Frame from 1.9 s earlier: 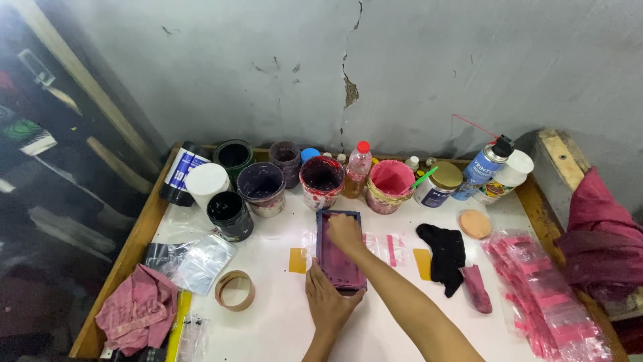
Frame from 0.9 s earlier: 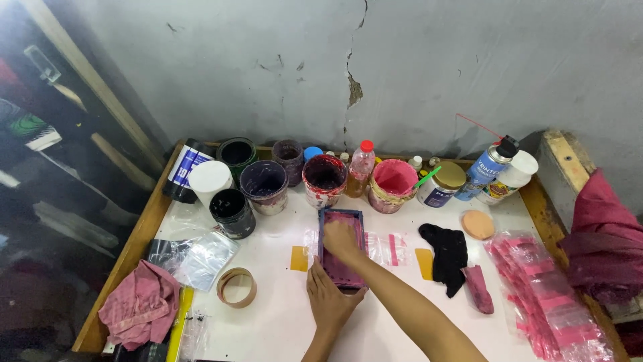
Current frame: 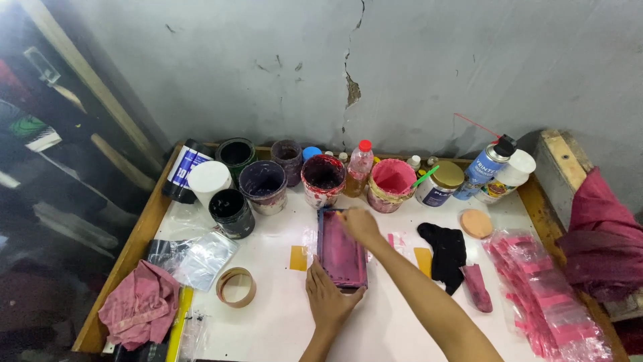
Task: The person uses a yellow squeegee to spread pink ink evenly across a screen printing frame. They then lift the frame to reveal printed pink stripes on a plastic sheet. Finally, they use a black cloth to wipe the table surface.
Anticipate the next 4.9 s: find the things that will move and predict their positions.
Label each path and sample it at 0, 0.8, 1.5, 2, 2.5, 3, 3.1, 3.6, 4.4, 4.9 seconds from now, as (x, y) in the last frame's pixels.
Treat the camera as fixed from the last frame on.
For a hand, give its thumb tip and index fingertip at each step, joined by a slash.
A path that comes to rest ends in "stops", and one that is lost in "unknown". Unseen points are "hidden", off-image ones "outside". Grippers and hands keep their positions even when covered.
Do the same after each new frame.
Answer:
yellow squeegee: (347, 216) (347, 239) (345, 226) (338, 232) (342, 272) (346, 214) (348, 220) (350, 258) (347, 267) (348, 241)
right hand: (335, 213)/(346, 230) (342, 243)/(337, 239) (337, 227)/(333, 222) (338, 234)/(327, 229) (343, 284)/(335, 276) (347, 218)/(341, 218) (347, 222)/(339, 220) (352, 266)/(343, 258) (340, 267)/(338, 265) (344, 234)/(359, 245)

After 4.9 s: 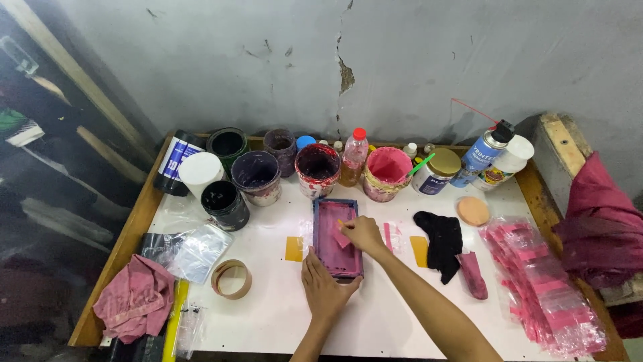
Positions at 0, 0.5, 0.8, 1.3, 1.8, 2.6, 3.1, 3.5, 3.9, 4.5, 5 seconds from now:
yellow squeegee: (344, 232) (338, 230) (334, 232) (339, 202) (338, 207) (343, 247) (334, 208) (336, 244) (341, 239) (345, 224) (348, 264)
right hand: (340, 225)/(354, 237) (329, 226)/(332, 233) (326, 232)/(330, 238) (329, 204)/(333, 202) (333, 210)/(337, 214) (336, 250)/(336, 252) (331, 211)/(327, 214) (332, 248)/(327, 244) (331, 241)/(330, 242) (342, 228)/(336, 224) (349, 271)/(342, 265)

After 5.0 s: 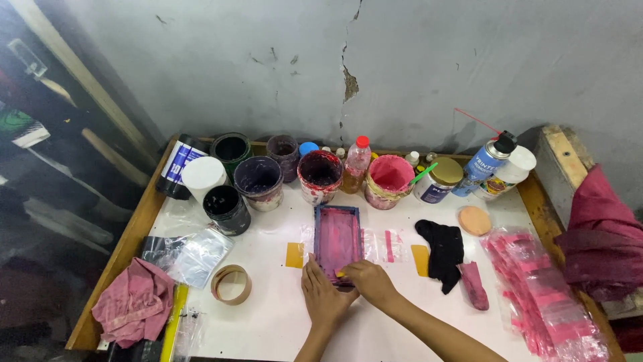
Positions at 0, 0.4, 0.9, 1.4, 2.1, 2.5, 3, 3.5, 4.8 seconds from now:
yellow squeegee: (348, 273) (344, 272) (337, 266) (349, 229) (337, 228) (339, 218) (344, 231) (346, 251) (339, 268)
right hand: (349, 280)/(342, 273) (338, 276)/(336, 270) (330, 266)/(336, 269) (343, 230)/(349, 236) (327, 227)/(334, 232) (332, 221)/(338, 225) (339, 235)/(338, 232) (337, 254)/(341, 258) (337, 270)/(334, 268)

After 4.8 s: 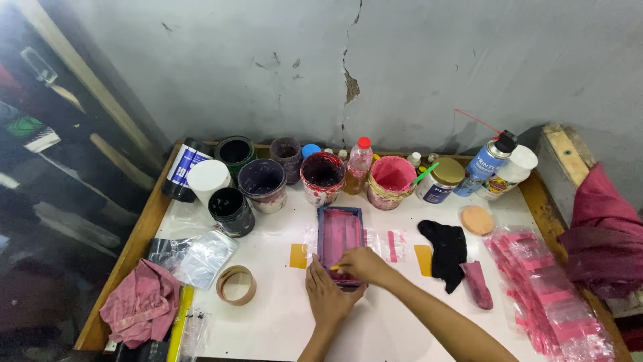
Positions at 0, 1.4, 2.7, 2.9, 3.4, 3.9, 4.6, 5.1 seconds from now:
yellow squeegee: (342, 267) (331, 242) (339, 266) (346, 275) (358, 284) (378, 279) stops
left hand: (365, 286)/(314, 257) (365, 285)/(313, 257) (362, 286)/(313, 257) (361, 286)/(313, 256) (364, 285)/(314, 256) (365, 286)/(313, 256) (340, 282)/(305, 259) (319, 259)/(311, 253)
right hand: (340, 269)/(337, 268) (339, 245)/(343, 250) (343, 279)/(336, 265) (350, 280)/(339, 275) (345, 276)/(352, 281) (353, 256)/(349, 252) (434, 254)/(436, 254) (423, 256)/(415, 238)

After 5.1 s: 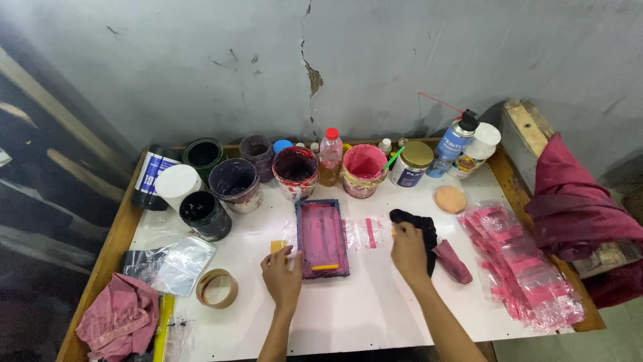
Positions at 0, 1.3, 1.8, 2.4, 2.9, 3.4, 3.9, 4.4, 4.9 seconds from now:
yellow squeegee: (325, 267) (325, 267) (325, 267) (325, 267) (325, 267) (325, 267) (325, 267) (261, 268) (254, 251)
screen printing frame: (323, 239) (314, 236) (286, 241) stops
left hand: (300, 253)/(292, 248) (292, 243)/(288, 244) (263, 248)/(261, 249) (272, 247)/(269, 249) (272, 247)/(269, 249) (272, 248)/(269, 249) (271, 281)/(254, 260) (317, 276)/(269, 263) (317, 273)/(265, 263)
right hand: (402, 239)/(394, 223) (386, 246)/(382, 232) (387, 246)/(384, 232) (387, 245)/(385, 232) (387, 246)/(385, 232) (387, 245)/(385, 231) (354, 247)/(352, 236) (294, 277)/(294, 275) (295, 263)/(297, 271)

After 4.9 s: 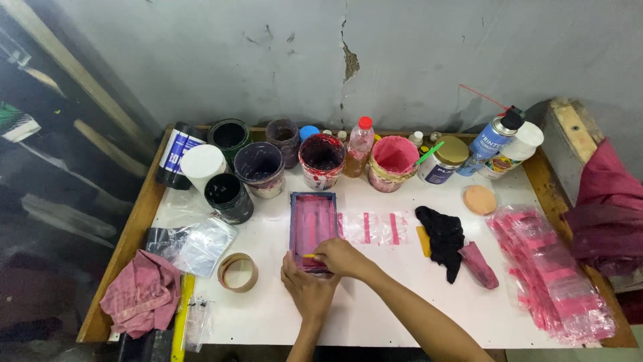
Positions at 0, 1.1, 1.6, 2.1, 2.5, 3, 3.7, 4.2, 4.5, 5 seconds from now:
yellow squeegee: (315, 257) (312, 245) (314, 216) (317, 239) (308, 207) (313, 253) (303, 225) (307, 260) (310, 262) (317, 249)
right hand: (317, 255)/(319, 264) (321, 248)/(322, 248) (323, 218)/(322, 216) (326, 240)/(331, 245) (311, 205)/(303, 207) (324, 257)/(323, 260) (312, 231)/(304, 229) (316, 263)/(309, 261) (319, 261)/(331, 265) (319, 246)/(336, 243)

